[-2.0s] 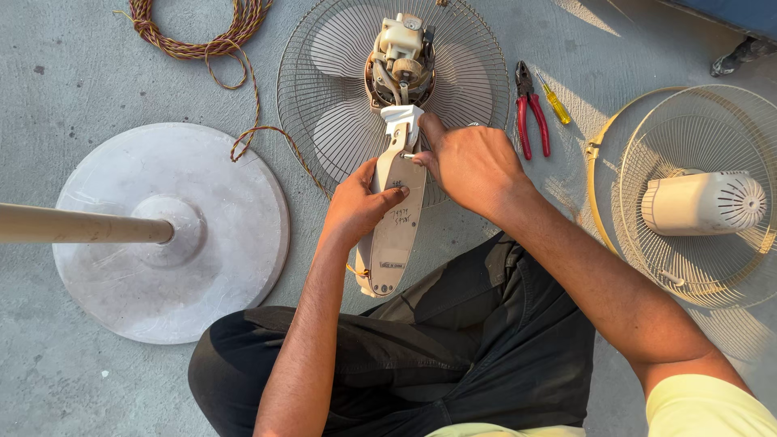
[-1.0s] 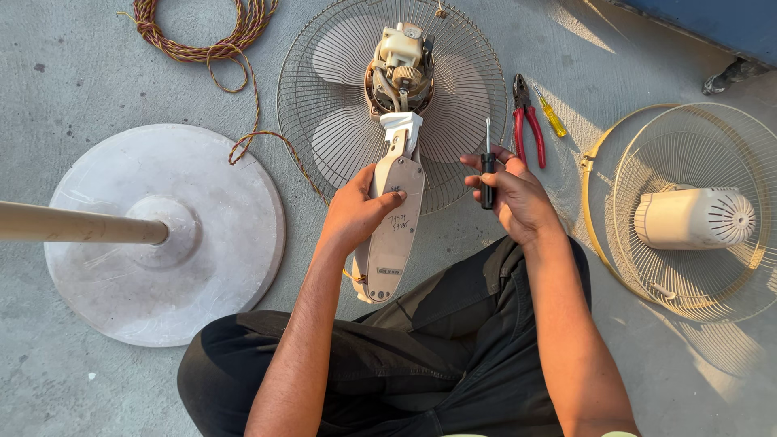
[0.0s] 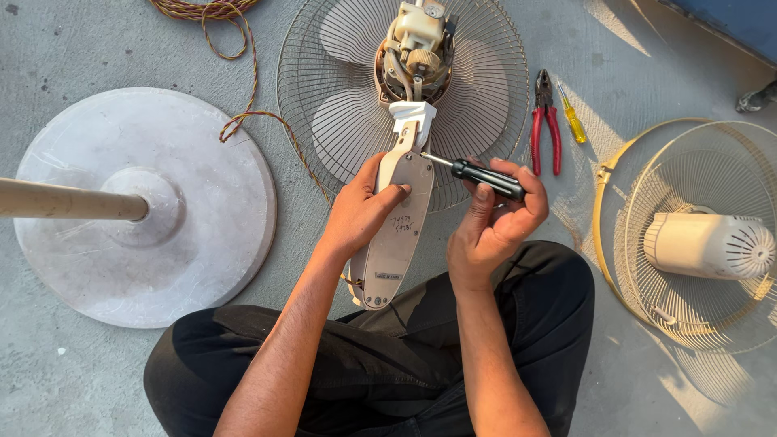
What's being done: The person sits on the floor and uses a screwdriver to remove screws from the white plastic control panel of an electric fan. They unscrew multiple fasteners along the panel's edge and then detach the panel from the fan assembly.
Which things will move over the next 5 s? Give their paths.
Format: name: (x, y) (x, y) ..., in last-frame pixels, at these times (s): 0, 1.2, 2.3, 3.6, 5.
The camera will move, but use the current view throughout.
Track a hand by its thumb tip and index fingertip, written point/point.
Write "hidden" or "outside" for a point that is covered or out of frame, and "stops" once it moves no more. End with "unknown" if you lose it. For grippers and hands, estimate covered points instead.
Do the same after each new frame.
black-handled screwdriver: (478, 175) (464, 174) (456, 184) (439, 166) (434, 155)
right hand: (479, 185)/(523, 168) (495, 182)/(494, 170) (489, 177)/(493, 169) (445, 162)/(465, 133) (431, 125)/(457, 95)

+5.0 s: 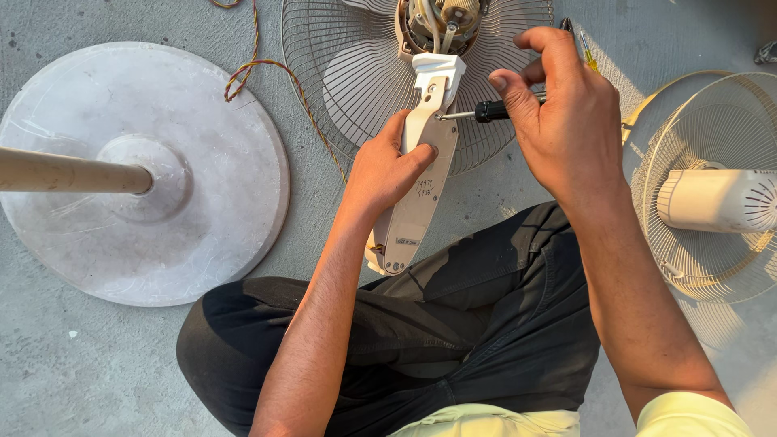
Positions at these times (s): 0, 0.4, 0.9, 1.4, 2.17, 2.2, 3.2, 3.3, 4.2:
black-handled screwdriver: (489, 110) (503, 126) (489, 128) (469, 128) (470, 129) (472, 128) (473, 126) (475, 125) (578, 139)
left hand: (426, 159)/(408, 114) (428, 155)/(412, 112) (433, 157)/(416, 115) (431, 155)/(416, 114) (430, 158)/(412, 111) (430, 160)/(413, 111) (440, 161)/(418, 115) (440, 161)/(419, 113) (432, 153)/(422, 105)
right hand: (490, 76)/(520, 41) (504, 144)/(510, 117) (452, 122)/(454, 124) (444, 121)/(448, 120) (442, 126)/(451, 122) (443, 124)/(453, 122) (452, 129)/(460, 126) (455, 129)/(463, 126) (552, 160)/(565, 150)

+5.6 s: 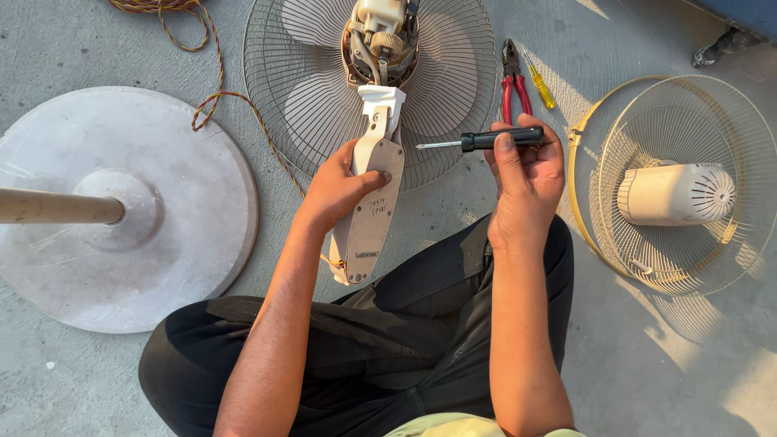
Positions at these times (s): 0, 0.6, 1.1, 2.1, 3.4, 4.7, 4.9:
black-handled screwdriver: (486, 141) (401, 202) (392, 199) (387, 201) (370, 208) (375, 196) (365, 197)
left hand: (383, 178)/(373, 144) (367, 161)/(365, 154) (364, 156)/(363, 150) (366, 155)/(362, 147) (361, 151)/(359, 148) stops
right hand: (503, 138)/(522, 121) (401, 207)/(431, 176) (396, 208)/(426, 180) (394, 205)/(409, 191) (386, 209)/(393, 189) (383, 184)/(399, 161) (357, 215)/(383, 163)

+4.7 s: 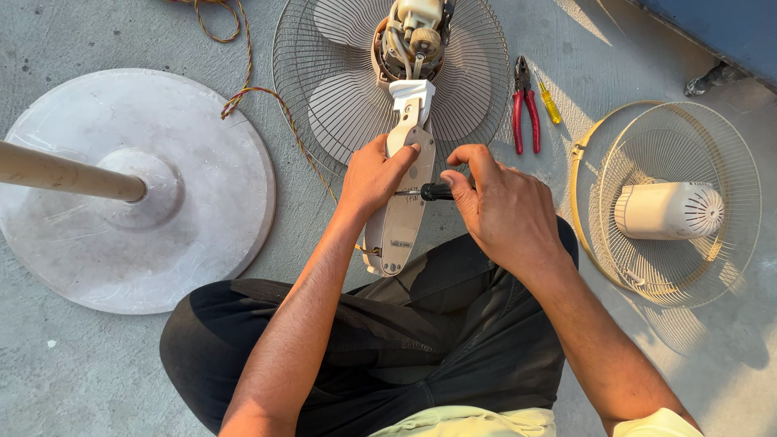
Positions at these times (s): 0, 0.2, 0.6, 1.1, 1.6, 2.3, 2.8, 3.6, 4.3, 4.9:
black-handled screwdriver: (435, 192) (440, 187) (444, 188) (434, 190) (436, 190) (440, 193) (450, 190) (459, 188) (439, 172) (420, 145)
white control panel with attached fan head: (402, 199) (403, 198) (404, 199) (403, 199) (403, 199) (406, 198) (408, 196) (412, 190) (387, 167) (385, 146)
left hand: (413, 149)/(401, 151) (412, 147)/(401, 153) (414, 148)/(403, 150) (414, 147)/(401, 150) (414, 147)/(402, 148) (418, 146)/(406, 148) (419, 147)/(408, 147) (420, 148)/(409, 139) (376, 200)/(352, 168) (371, 174)/(352, 149)
right hand: (445, 180)/(460, 160) (431, 205)/(460, 156) (434, 201)/(467, 158) (443, 180)/(462, 159) (447, 188)/(470, 167) (455, 180)/(466, 174) (453, 189)/(482, 164) (469, 187)/(494, 164) (447, 177)/(468, 170) (437, 138)/(440, 106)

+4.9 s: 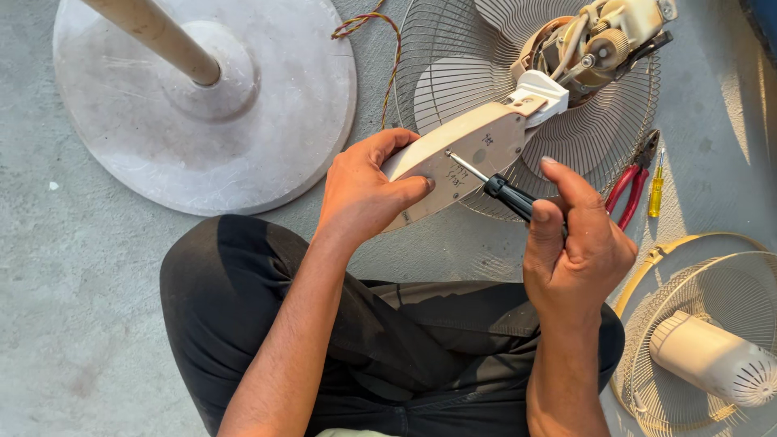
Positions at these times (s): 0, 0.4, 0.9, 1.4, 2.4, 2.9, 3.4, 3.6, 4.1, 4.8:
black-handled screwdriver: (503, 192) (513, 203) (507, 191) (510, 188) (477, 182) (483, 182) (469, 184) (474, 185) (467, 178) (469, 185)
white control panel with attached fan head: (454, 163) (449, 170) (447, 165) (448, 163) (442, 165) (439, 165) (437, 168) stops
right hand: (530, 197)/(552, 163) (492, 213)/(540, 194) (529, 206)/(537, 190) (513, 211)/(543, 195) (451, 164)/(458, 159) (446, 165)/(461, 161) (454, 176)/(454, 159) (451, 173)/(463, 149) (445, 162)/(461, 166) (449, 172)/(454, 160)

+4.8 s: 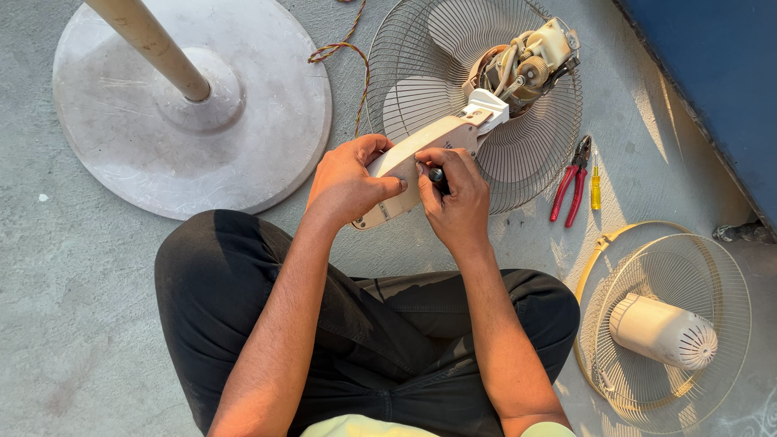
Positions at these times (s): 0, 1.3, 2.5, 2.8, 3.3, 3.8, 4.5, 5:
black-handled screwdriver: (437, 177) (547, 228) (555, 225) (481, 208) (515, 207) (529, 201) (553, 206) (551, 203)
white control panel with attached fan head: (406, 166) (407, 178) (413, 178) (415, 180) (421, 189) (424, 214) (437, 222) (454, 239)
left hand: (401, 189)/(390, 150) (391, 185)/(382, 155) (407, 181)/(387, 149) (401, 192)/(386, 167) (416, 196)/(398, 182) (440, 195)/(413, 174) (456, 187)/(452, 183) (465, 209)/(462, 197)
right hand: (419, 168)/(423, 155) (526, 238)/(531, 233) (584, 210)/(572, 188) (524, 209)/(526, 190) (549, 212)/(556, 196) (556, 208)/(565, 202) (581, 213)/(597, 206) (558, 210)/(585, 206)

